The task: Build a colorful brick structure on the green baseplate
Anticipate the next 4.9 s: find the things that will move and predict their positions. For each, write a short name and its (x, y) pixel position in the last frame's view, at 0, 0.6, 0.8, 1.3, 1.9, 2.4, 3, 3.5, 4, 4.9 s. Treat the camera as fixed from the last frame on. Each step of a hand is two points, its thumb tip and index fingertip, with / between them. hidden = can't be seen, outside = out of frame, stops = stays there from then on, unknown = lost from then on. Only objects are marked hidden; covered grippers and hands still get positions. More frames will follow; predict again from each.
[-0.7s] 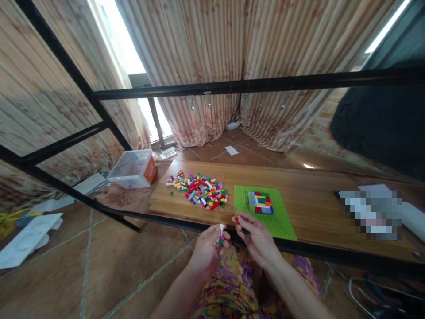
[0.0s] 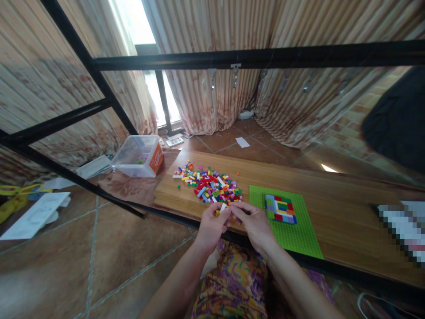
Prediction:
dark green brick: hidden hidden hidden hidden (228, 222) (228, 222) (228, 222) hidden hidden (225, 210)
long white brick: (223, 208) (219, 202) (212, 192) (211, 189) (211, 185) (214, 190) (210, 194) stops
yellow brick: (218, 213) hidden hidden hidden hidden hidden hidden (197, 193) hidden hidden
left hand: (233, 209)/(229, 211) (226, 205)/(226, 205) (217, 192)/(217, 195) (209, 177)/(210, 180) (214, 177)/(214, 181) (217, 182)/(217, 186) (207, 179)/(212, 178) (191, 178)/(200, 180) (203, 195)/(207, 190) (224, 216)/(205, 189)
right hand: (231, 207)/(229, 206) (225, 199)/(225, 201) (224, 189)/(222, 192) (219, 185)/(216, 183) (214, 184)/(211, 185) (217, 188)/(216, 193) (220, 180)/(216, 181) (226, 232)/(220, 230) (227, 210)/(220, 210) (232, 204)/(226, 196)

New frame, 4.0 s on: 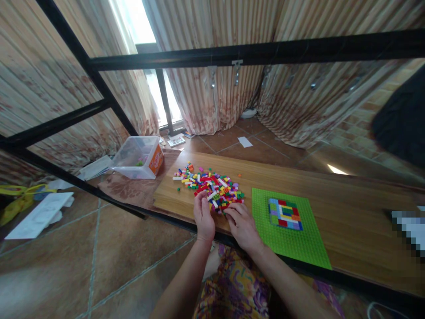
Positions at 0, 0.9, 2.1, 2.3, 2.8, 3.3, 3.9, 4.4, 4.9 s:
left hand: (203, 199)/(207, 194) (225, 220)/(205, 193) (181, 174)/(174, 167) (182, 170)/(179, 165) (193, 190)/(190, 182) (179, 166)/(179, 163) (197, 161)/(202, 161) (186, 163)/(186, 160) (187, 192)/(178, 178)
right hand: (228, 215)/(221, 214) (233, 208)/(227, 199) (243, 178)/(236, 178) (242, 182)/(235, 184) (240, 185)/(234, 185) (241, 186)/(234, 186) (241, 186)/(234, 187) (241, 185)/(233, 187) (228, 193)/(227, 186)

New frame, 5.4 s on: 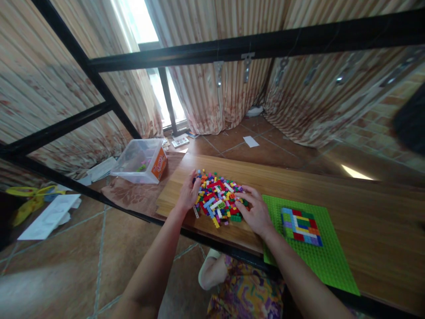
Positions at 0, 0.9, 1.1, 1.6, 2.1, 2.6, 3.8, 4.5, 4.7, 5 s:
dark green brick: (236, 218) (234, 217) (240, 217) (302, 233) (309, 215) (290, 210) (287, 211) (286, 212) (288, 212) (290, 214)
left hand: (199, 179)/(196, 171) (203, 185)/(196, 177) (199, 185)/(194, 178) (200, 192)/(197, 183) (265, 235)/(268, 220) (282, 230)/(278, 204) (285, 232)/(279, 205) (284, 234)/(281, 207) (285, 234)/(282, 207) (300, 241)/(290, 212)
right hand: (237, 202)/(234, 196) (236, 220)/(233, 217) (242, 220)/(238, 217) (306, 240)/(300, 228) (314, 224)/(308, 214) (295, 216)/(289, 206) (291, 215)/(287, 209) (289, 216)/(285, 210) unknown

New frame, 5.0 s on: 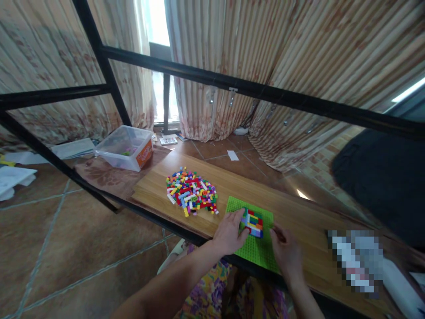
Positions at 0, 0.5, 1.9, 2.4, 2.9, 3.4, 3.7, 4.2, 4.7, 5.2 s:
dark green brick: (245, 212) (245, 208) hidden (242, 201) stops
left hand: (248, 232)/(245, 210) (247, 236)/(246, 210) (248, 227)/(248, 211) (243, 205)/(245, 198) (238, 206)/(243, 198) (237, 205)/(243, 198) (237, 205)/(243, 198) (239, 203)/(243, 196) stops
right hand: (270, 231)/(271, 226) (283, 246)/(281, 241) (259, 209)/(254, 209) (252, 201)/(249, 202) (256, 203)/(253, 203) (250, 221)/(250, 202) stops

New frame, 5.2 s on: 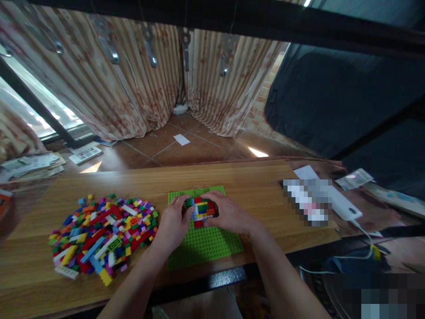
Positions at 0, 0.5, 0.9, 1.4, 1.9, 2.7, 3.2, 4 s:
left hand: (191, 206)/(190, 198) (187, 203)/(191, 199) (189, 205)/(192, 197) (188, 208)/(194, 198) (187, 211)/(193, 198) stops
right hand: (205, 227)/(200, 200) (205, 225)/(199, 200) (205, 225)/(200, 200) (205, 225)/(200, 201) (197, 209)/(196, 198) stops

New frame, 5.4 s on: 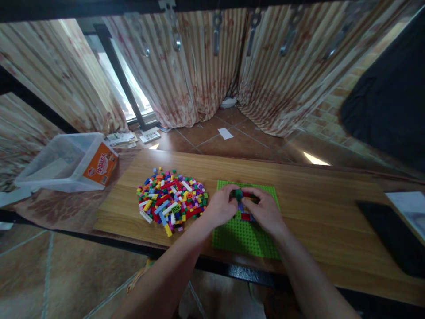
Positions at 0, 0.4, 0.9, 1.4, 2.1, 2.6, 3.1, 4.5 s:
left hand: (233, 200)/(242, 189) (232, 201)/(240, 191) (233, 201)/(239, 191) (233, 201)/(241, 191) (233, 201)/(240, 190) (212, 183)/(220, 177) (157, 181)/(160, 172) (240, 199)/(238, 191)

